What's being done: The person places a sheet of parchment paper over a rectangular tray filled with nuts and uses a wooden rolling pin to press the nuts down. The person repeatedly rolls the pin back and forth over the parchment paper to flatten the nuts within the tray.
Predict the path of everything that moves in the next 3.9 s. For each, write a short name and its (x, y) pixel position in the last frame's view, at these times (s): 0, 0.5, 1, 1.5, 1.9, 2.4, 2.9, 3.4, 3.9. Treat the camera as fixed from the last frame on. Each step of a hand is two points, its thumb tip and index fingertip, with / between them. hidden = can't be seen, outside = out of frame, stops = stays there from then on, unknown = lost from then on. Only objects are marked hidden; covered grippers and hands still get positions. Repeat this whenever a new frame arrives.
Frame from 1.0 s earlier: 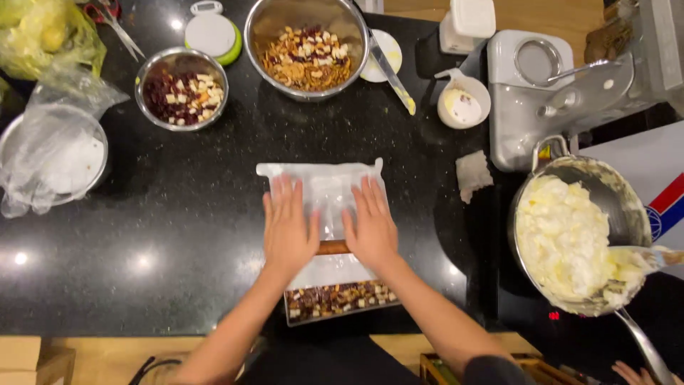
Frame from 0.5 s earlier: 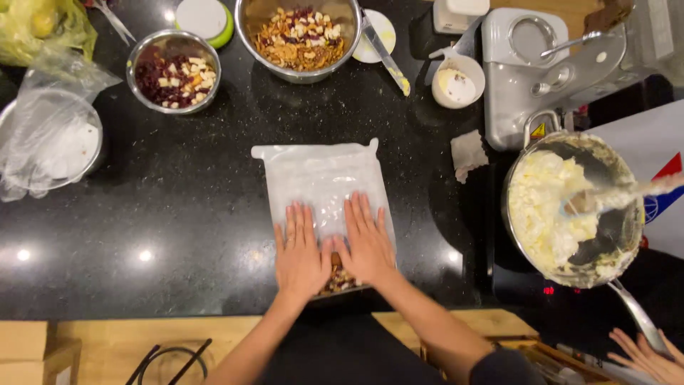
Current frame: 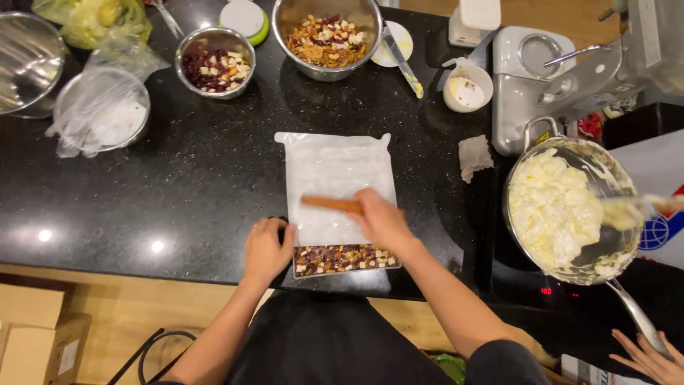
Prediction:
wooden rolling pin: (347, 206) (403, 193) (414, 250) (347, 242) (345, 246) (344, 229) (345, 260) (349, 262) (341, 254)
white parchment paper sheet: (339, 188) (339, 185) (342, 227) stops
left hand: (294, 227)/(286, 228) (296, 209)/(295, 218) (294, 271)/(286, 275) (336, 229)/(327, 202) (337, 239)/(322, 208) (339, 203)/(318, 173) (349, 259)/(333, 230) (352, 269)/(338, 238) (294, 234)/(287, 216)
right hand: (346, 220)/(352, 202) (390, 199)/(399, 205) (393, 254)/(407, 243) (348, 235)/(351, 211) (354, 230)/(368, 200) (350, 201)/(365, 172) (354, 256)/(365, 225) (357, 264)/(368, 233) (349, 263)/(349, 247)

